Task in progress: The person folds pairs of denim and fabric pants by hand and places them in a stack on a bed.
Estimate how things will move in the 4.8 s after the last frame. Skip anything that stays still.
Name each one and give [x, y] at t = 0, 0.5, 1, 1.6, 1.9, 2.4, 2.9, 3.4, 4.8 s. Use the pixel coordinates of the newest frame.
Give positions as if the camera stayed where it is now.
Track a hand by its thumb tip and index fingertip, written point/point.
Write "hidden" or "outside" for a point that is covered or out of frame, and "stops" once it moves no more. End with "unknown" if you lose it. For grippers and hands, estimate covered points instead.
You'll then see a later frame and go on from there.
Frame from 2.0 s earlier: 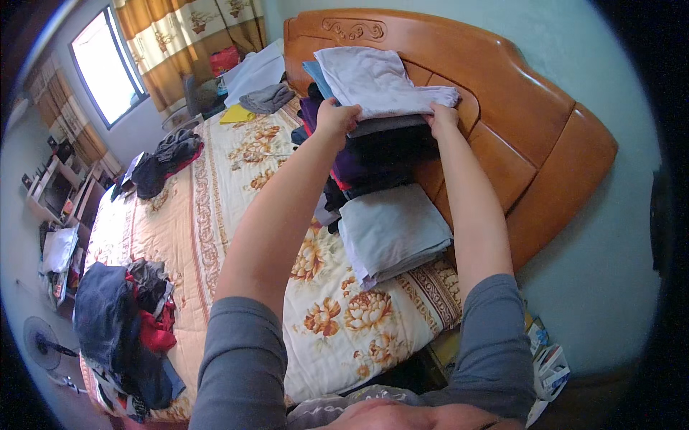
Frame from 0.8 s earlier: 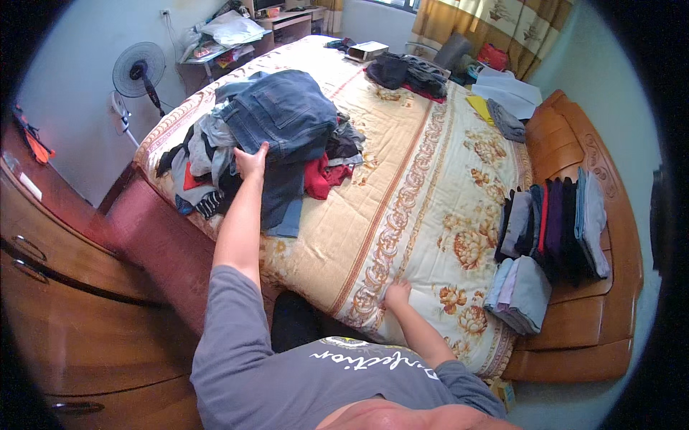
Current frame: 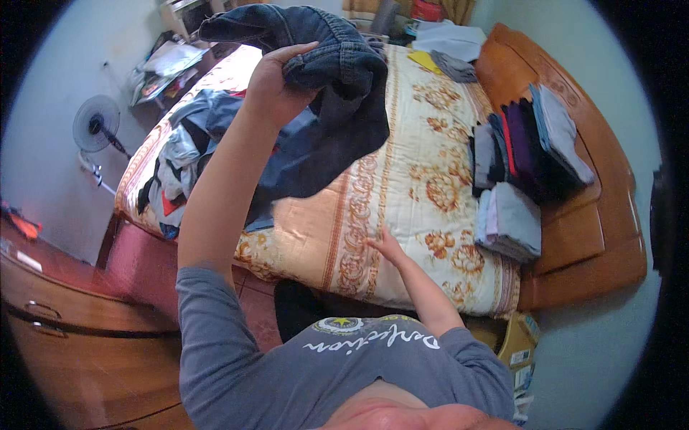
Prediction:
dark blue jeans: [334, 97] [453, 189] [434, 97] [353, 240] [360, 243] [356, 218] [363, 232] [366, 240] [357, 239]
left hand: [309, 42]/[322, 44] [512, 132]/[520, 121] outside [258, 229]/[249, 222] [279, 260]/[244, 248] [241, 178]/[235, 175] [298, 234]/[300, 239] [298, 261]/[296, 268] [296, 237]/[300, 218]
right hand: [366, 242]/[378, 227] [392, 221]/[403, 210] [546, 154]/[546, 145] [399, 285]/[406, 269] [433, 259]/[431, 256] [458, 280]/[461, 279] [486, 281]/[484, 281] [486, 291]/[496, 292] [446, 218]/[444, 213]

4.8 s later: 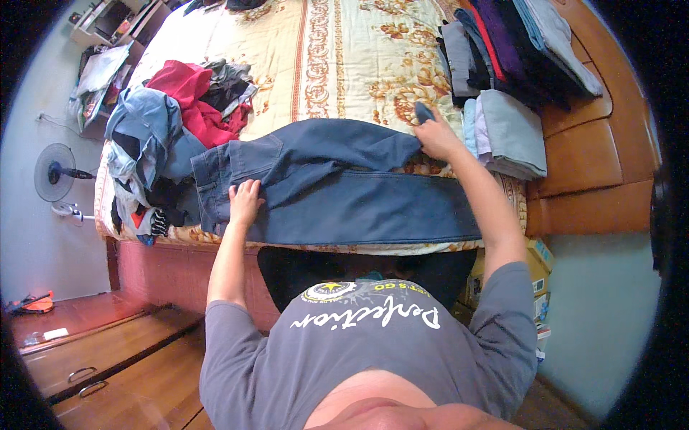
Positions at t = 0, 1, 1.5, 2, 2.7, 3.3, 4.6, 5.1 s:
dark blue jeans: [328, 183] [329, 204] [353, 207] [364, 207] [364, 207] [360, 203] [337, 203] [335, 204]
left hand: [261, 202]/[258, 180] [228, 206]/[226, 195] [234, 210]/[246, 193] [258, 232]/[270, 210] [304, 182]/[319, 171] [281, 153]/[289, 137] [212, 206]/[196, 215] [223, 224]/[215, 223]
right hand: [424, 140]/[421, 135] [453, 203]/[453, 201] [464, 219]/[460, 206] [472, 235]/[477, 217] [490, 224]/[499, 222] [486, 217]/[495, 219] [500, 205]/[498, 209] [500, 197]/[518, 201]

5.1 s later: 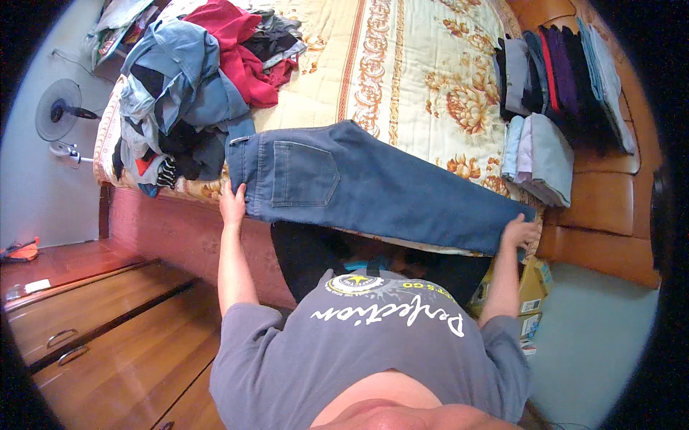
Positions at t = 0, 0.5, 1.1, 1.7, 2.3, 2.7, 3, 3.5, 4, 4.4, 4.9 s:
dark blue jeans: [371, 185] [357, 183] [350, 180] [359, 179] [360, 179] [335, 178] [336, 179] [338, 175] [357, 183] stops
left hand: [243, 184]/[232, 182] [238, 147]/[237, 145] [239, 188]/[236, 187] [236, 193]/[230, 189] [244, 198]/[236, 190] [210, 178]/[237, 171] [253, 157]/[263, 156] [235, 160]/[226, 157] [314, 165]/[308, 143] [314, 167]/[297, 141] unknown
right hand: [522, 214]/[537, 223] [348, 125]/[356, 129] [358, 125]/[366, 123] [342, 231]/[334, 201] [381, 137]/[383, 140] [348, 165]/[356, 141] [349, 177]/[351, 154] [350, 178]/[351, 156] [339, 168]/[344, 145] [337, 128]/[351, 132] [378, 143]/[384, 140]

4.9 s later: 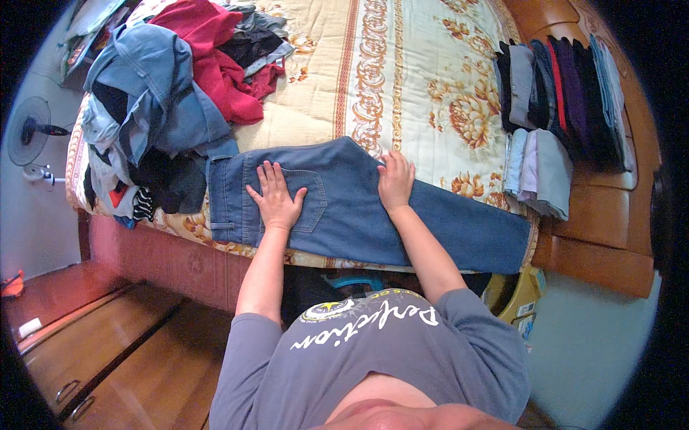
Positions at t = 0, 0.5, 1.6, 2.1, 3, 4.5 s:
dark blue jeans: [355, 210] [375, 212] [412, 215] [418, 221] [397, 236] [382, 207]
right hand: [379, 162]/[385, 158] [420, 190]/[433, 174] [515, 219]/[520, 222] [509, 224]/[514, 229] [467, 254]/[471, 241] [444, 206]/[456, 186]

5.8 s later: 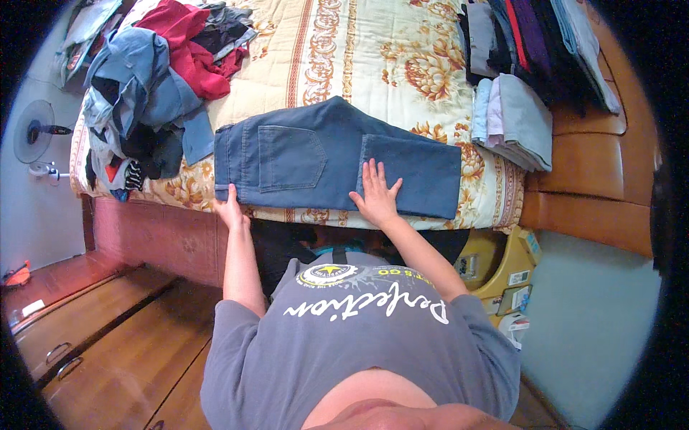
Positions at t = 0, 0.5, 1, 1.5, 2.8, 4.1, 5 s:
dark blue jeans: [336, 159] [336, 158] [347, 157] [414, 168] [352, 172] stops
left hand: [229, 184]/[219, 185] [247, 177]/[250, 171] [287, 168]/[275, 153] [432, 218]/[448, 201] [330, 129]/[324, 110] [323, 151]/[304, 127] [318, 190]/[314, 177]
right hand: [354, 194]/[368, 165] [357, 198]/[366, 167] [435, 188]/[447, 174] [455, 175]/[455, 159] [371, 165]/[384, 140] [365, 162]/[377, 138] [401, 159]/[401, 151]

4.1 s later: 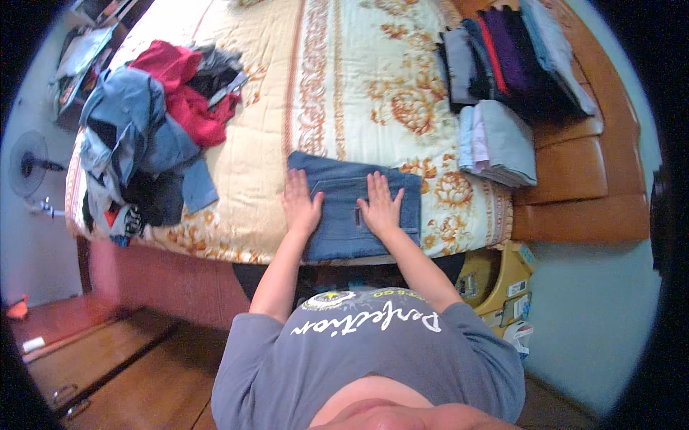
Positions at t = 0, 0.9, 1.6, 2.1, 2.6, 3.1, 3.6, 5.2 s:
dark blue jeans: [347, 207] [350, 207] [350, 208] [368, 146] [343, 192] [343, 192] [349, 190] [345, 176]
left hand: [320, 193]/[299, 172] [318, 232]/[313, 219] [329, 247]/[318, 235] [292, 148]/[290, 128] [262, 199]/[275, 190] [315, 205]/[305, 182] unknown
right hand: [360, 200]/[370, 176] [394, 194]/[393, 186] [391, 181]/[416, 168] [428, 165]/[429, 153] [397, 230]/[396, 228] [378, 204]/[392, 184] [394, 187]/[403, 176] [382, 188]/[372, 184]

